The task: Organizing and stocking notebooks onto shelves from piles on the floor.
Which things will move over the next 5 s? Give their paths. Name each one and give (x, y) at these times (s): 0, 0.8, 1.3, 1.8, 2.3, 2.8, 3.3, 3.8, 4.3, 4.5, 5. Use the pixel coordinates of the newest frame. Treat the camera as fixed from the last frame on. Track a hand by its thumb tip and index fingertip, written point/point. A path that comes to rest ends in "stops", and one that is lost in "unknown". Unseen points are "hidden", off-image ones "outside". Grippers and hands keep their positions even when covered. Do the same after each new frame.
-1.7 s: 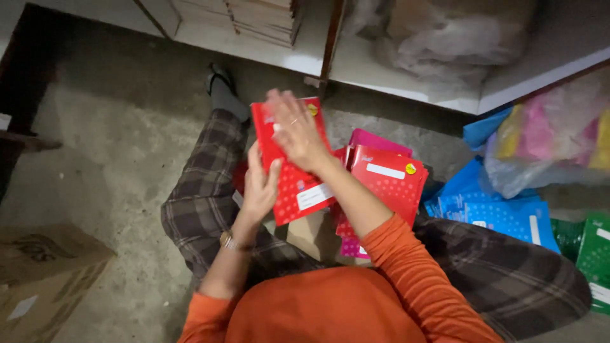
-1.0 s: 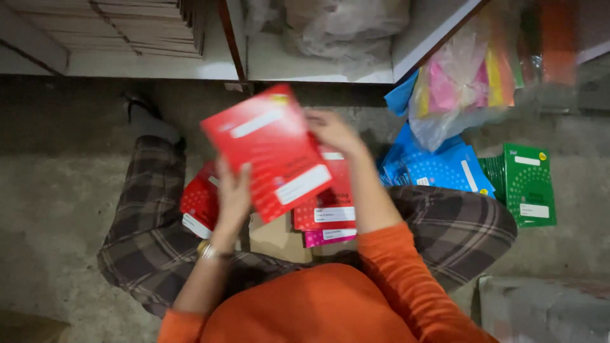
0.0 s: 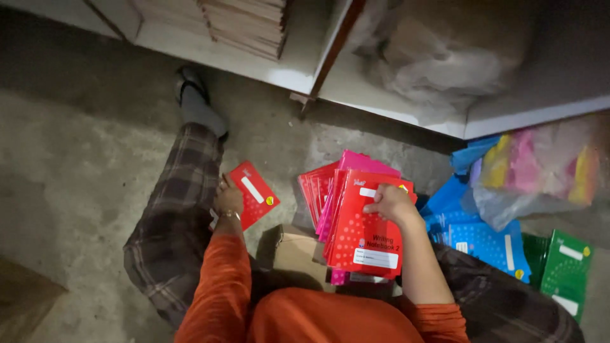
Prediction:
red writing notebook: (248, 195) (252, 224) (190, 258) (178, 275) (179, 286) (162, 296) outside hidden hidden hidden hidden
left hand: (239, 190)/(222, 172) (220, 208)/(204, 191) unknown
right hand: (366, 211)/(380, 204) (234, 201)/(243, 163) (173, 268)/(180, 224) (204, 245)/(214, 215) (215, 258)/(227, 218) (251, 242)/(237, 210) (332, 87)/(316, 56) outside outside outside (385, 215)/(397, 223)

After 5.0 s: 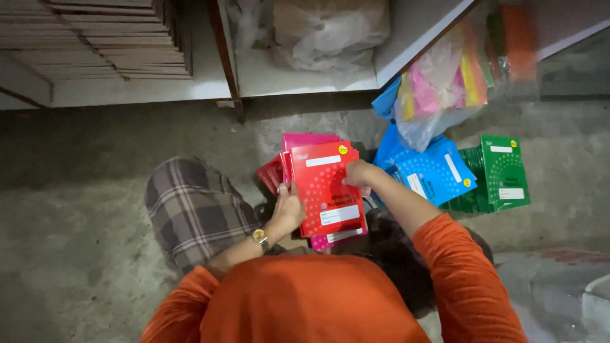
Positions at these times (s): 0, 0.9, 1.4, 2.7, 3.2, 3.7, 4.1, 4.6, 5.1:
red writing notebook: (326, 188) outside outside hidden hidden hidden hidden hidden hidden
red writing notebook: hidden (311, 200) hidden (316, 182) outside outside outside outside outside
red writing notebook: hidden hidden hidden hidden (309, 205) (309, 205) (309, 205) (318, 187) (252, 126)
left hand: (302, 207)/(297, 185) outside outside (276, 181)/(269, 162) outside outside (154, 86)/(141, 75) (290, 187)/(284, 172) (213, 132)/(196, 110)
right hand: (342, 184)/(356, 188) outside outside (328, 158)/(344, 146) outside outside (264, 75)/(264, 57) (334, 154)/(347, 162) (299, 140)/(291, 125)

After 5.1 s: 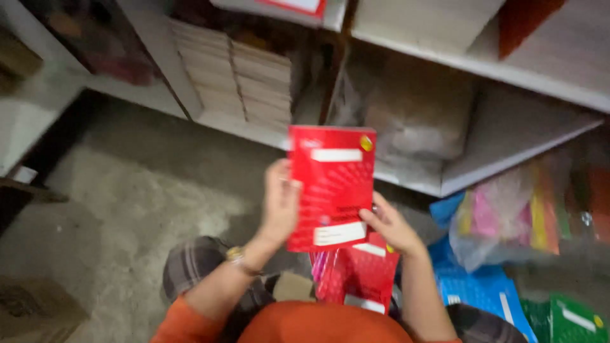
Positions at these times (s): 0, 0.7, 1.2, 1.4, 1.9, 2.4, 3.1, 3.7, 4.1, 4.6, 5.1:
red writing notebook: (331, 188) outside hidden hidden hidden outside outside hidden hidden hidden hidden
red writing notebook: (362, 273) (362, 273) (362, 273) (362, 273) (364, 262) (347, 218) outside outside hidden hidden hidden
red writing notebook: hidden hidden hidden hidden hidden (361, 280) (361, 280) (361, 280) (361, 280) (363, 253) (370, 236)
left hand: (299, 183)/(292, 163) (184, 7)/outside (213, 33)/(194, 19) (294, 165)/(288, 151) (338, 259)/(334, 241) (316, 216)/(311, 194) (191, 10)/outside outside (322, 186)/(315, 178) (343, 251)/(335, 238) (349, 232)/(347, 213)
right hand: (363, 210)/(359, 195) (286, 5)/outside (314, 49)/(321, 27) (368, 157)/(374, 145) (385, 238)/(393, 249) (374, 221)/(367, 212) outside (303, 4)/outside (361, 176)/(366, 160) (385, 240)/(392, 245) (390, 229)/(392, 224)

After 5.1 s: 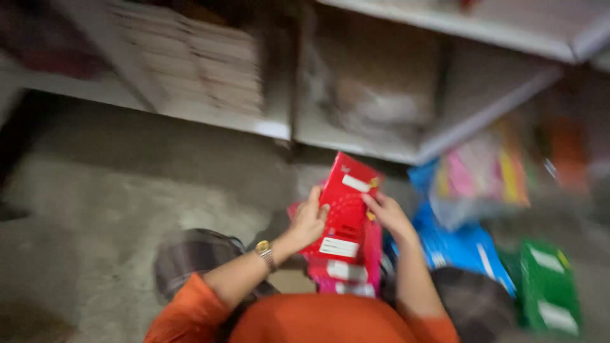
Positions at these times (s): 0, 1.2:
red writing notebook: (343, 208) outside
left hand: (323, 207)/(319, 189) outside
right hand: (363, 200)/(364, 195) outside

